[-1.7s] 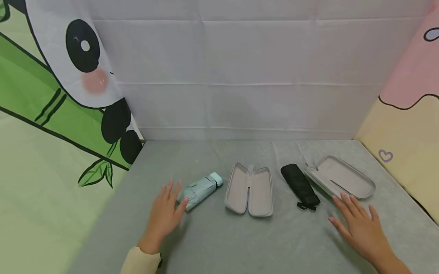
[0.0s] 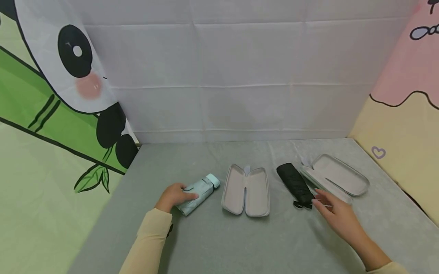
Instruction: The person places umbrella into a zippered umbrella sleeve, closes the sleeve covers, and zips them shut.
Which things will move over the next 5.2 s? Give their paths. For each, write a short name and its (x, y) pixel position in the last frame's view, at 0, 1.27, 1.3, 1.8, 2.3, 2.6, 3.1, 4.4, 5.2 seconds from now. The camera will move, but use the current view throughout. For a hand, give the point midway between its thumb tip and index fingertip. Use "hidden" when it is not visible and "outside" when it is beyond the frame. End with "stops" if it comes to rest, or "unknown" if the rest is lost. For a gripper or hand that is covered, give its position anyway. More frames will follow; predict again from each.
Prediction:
light blue folded umbrella: (198, 193) (199, 194) (199, 194) (198, 195) (197, 196) (195, 193) (194, 187) (209, 171) (217, 169)
cream zippered umbrella case: (246, 192) (246, 191) (246, 191) (245, 191) (245, 192) (246, 191) (246, 192) (250, 183) (248, 184)
left hand: (185, 192) (187, 192) (187, 192) (184, 193) (185, 197) (180, 194) (182, 189) (198, 174) (207, 173)
right hand: (306, 194) (262, 199) (262, 199) (262, 199) (262, 199) (262, 199) (262, 199) (266, 189) (264, 189)

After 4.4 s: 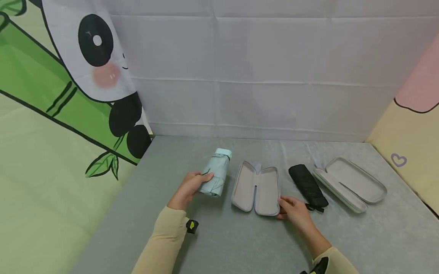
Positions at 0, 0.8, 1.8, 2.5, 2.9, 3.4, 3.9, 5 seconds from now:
light blue folded umbrella: (216, 173) (224, 173) (225, 172) (231, 176) (231, 179) (235, 178) stops
cream zippered umbrella case: (257, 190) (255, 190) (247, 187) (248, 187) (248, 186) (250, 182) (251, 182) (245, 183)
left hand: (205, 174) (214, 174) (213, 174) (221, 177) (221, 181) (224, 180) (227, 182) (225, 185)
right hand: (272, 198) (270, 197) (260, 192) (259, 191) (258, 190) (261, 185) (260, 186) (254, 187)

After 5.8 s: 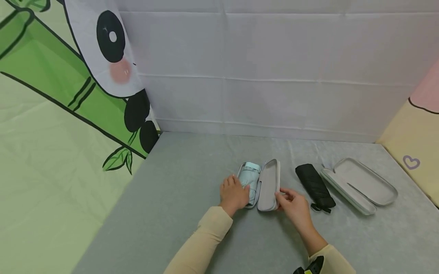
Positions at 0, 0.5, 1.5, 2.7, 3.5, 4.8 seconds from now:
cream zippered umbrella case: (261, 186) (261, 186) (263, 185) (261, 184) (259, 180) (254, 179)
right hand: (270, 191) (272, 190) (276, 186) (264, 182) (258, 181) (249, 189)

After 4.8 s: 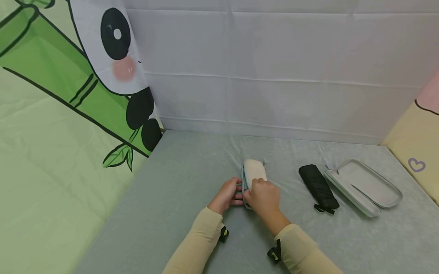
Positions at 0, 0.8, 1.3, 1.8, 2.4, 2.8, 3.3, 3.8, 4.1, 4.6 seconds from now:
right hand: (248, 191) (243, 192) (239, 194) (239, 197) (265, 177) (264, 176) (258, 178) (260, 178) stops

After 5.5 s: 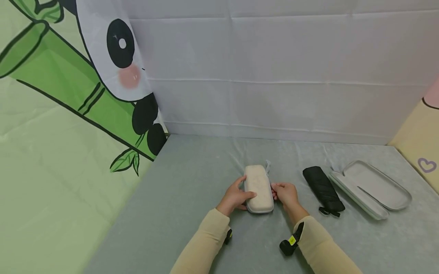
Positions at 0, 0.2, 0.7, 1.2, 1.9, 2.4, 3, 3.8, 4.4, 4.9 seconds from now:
right hand: (265, 186) (265, 187) (265, 188) (265, 189) (266, 191) (268, 194) (268, 197) (266, 203) (266, 207) (266, 208)

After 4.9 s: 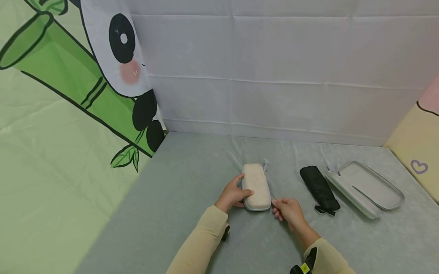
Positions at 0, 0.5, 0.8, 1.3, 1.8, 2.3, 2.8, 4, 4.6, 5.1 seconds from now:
left hand: (243, 182) (243, 181) (244, 181) (244, 181) (244, 181) (247, 181) (248, 181) (248, 181) (252, 187) (253, 186)
right hand: (266, 203) (267, 202) (267, 203) (267, 206) (268, 203) (271, 201) (272, 204) (273, 207) stops

